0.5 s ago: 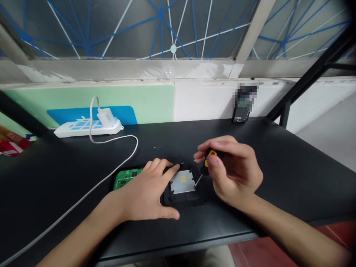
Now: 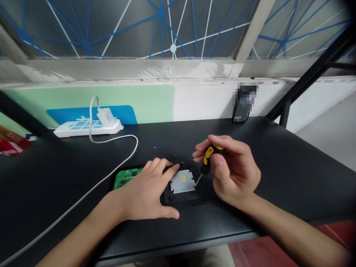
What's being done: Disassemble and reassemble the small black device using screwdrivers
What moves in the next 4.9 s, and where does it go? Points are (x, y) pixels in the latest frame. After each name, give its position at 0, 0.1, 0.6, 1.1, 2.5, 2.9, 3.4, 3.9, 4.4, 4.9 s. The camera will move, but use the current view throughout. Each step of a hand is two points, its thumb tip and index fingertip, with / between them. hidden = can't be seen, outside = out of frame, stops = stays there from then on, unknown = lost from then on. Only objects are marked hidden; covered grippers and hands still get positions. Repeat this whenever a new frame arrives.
yellow and black screwdriver: (206, 165) (208, 167) (206, 164) (204, 161) (198, 142) (203, 140) (201, 150) (188, 158) stops
left hand: (178, 214)/(180, 167) (178, 214)/(180, 167) (178, 214)/(182, 167) (177, 214)/(181, 167) (186, 193)/(181, 162) (182, 190)/(177, 162) (179, 227)/(177, 170) (178, 223)/(175, 174) stops
right hand: (212, 158)/(213, 140) (222, 157)/(216, 141) (213, 157)/(212, 136) (202, 156)/(210, 131) (203, 137)/(212, 125) (210, 132)/(219, 121) (204, 140)/(212, 122) (186, 158)/(194, 136) (188, 157)/(195, 136) (190, 158)/(196, 138)

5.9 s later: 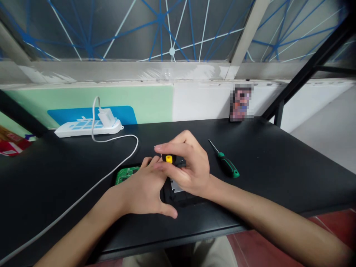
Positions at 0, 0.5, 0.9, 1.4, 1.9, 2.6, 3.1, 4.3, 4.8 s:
yellow and black screwdriver: (170, 161) (169, 163) (174, 158) (175, 165) (178, 163) (179, 163) (176, 159) (174, 167) (179, 163)
right hand: (156, 165)/(154, 152) (172, 168)/(158, 159) (168, 160)/(165, 149) (157, 169)/(163, 157) (171, 171)/(167, 159) (179, 167)/(169, 155) (175, 162)/(168, 155) (162, 169)/(164, 164) (175, 167)/(165, 159)

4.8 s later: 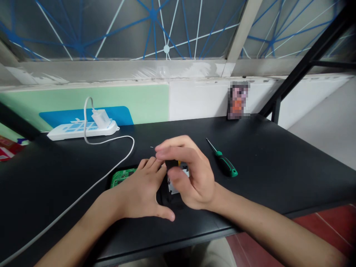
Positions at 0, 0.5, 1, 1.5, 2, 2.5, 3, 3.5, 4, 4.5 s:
left hand: (175, 218)/(174, 179) (174, 218)/(178, 171) (174, 216)/(174, 179) (176, 216)/(174, 181) (176, 217)/(178, 169) (175, 216)/(176, 175) (176, 216)/(174, 184) unknown
right hand: (169, 169)/(158, 161) (177, 163)/(162, 151) (154, 173)/(164, 163) (163, 176)/(164, 162) (169, 165)/(164, 158) (159, 169)/(159, 161) (150, 179)/(156, 169) (173, 169)/(156, 160) (147, 187)/(153, 165) (171, 168)/(157, 154)

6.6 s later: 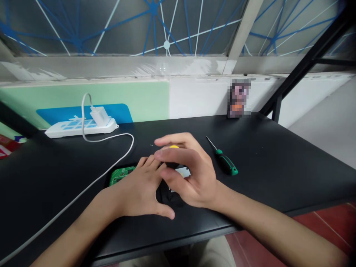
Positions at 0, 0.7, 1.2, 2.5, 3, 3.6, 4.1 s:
left hand: (176, 215)/(177, 172) (175, 215)/(176, 172) (175, 216)/(177, 170) (174, 217)/(175, 173) (175, 213)/(172, 179) (174, 216)/(177, 166) (175, 215)/(174, 173)
right hand: (163, 170)/(155, 160) (161, 168)/(158, 155) (172, 163)/(159, 151) (176, 162)/(159, 149) (150, 180)/(155, 157) (170, 161)/(160, 148) (158, 171)/(161, 157)

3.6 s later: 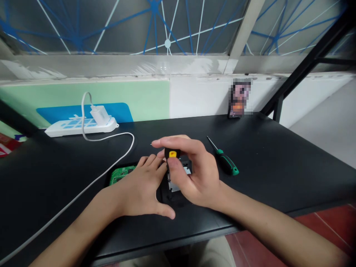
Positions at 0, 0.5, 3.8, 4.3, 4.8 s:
left hand: (174, 216)/(177, 166) (175, 214)/(174, 173) (176, 215)/(176, 169) (177, 216)/(176, 170) (176, 217)/(178, 168)
right hand: (171, 161)/(160, 147) (158, 171)/(162, 157) (179, 154)/(172, 135) (181, 154)/(171, 137) (168, 156)/(163, 139)

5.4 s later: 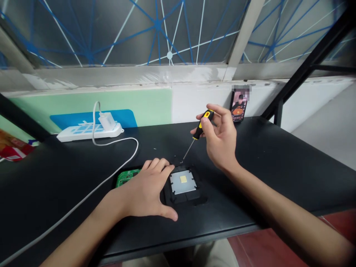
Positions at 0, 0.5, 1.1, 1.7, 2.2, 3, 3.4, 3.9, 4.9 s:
yellow and black screwdriver: (198, 133) (197, 134) (200, 132) (208, 128) (206, 143) (203, 159) (205, 156) (211, 150) (211, 150)
left hand: (180, 221)/(179, 170) (176, 226)/(178, 174) (190, 204)/(181, 163) (190, 194)/(183, 159) (184, 197)/(178, 165) (182, 225)/(179, 172) (181, 221)/(178, 172) (179, 219)/(178, 174) (184, 223)/(178, 169)
right hand: (203, 121)/(208, 110) (202, 124)/(208, 117) (206, 121)/(211, 116) (212, 118)/(217, 113) (197, 129)/(197, 123) (192, 146)/(192, 143) (187, 145)/(188, 142) (181, 195)/(180, 171) (185, 197)/(178, 174)

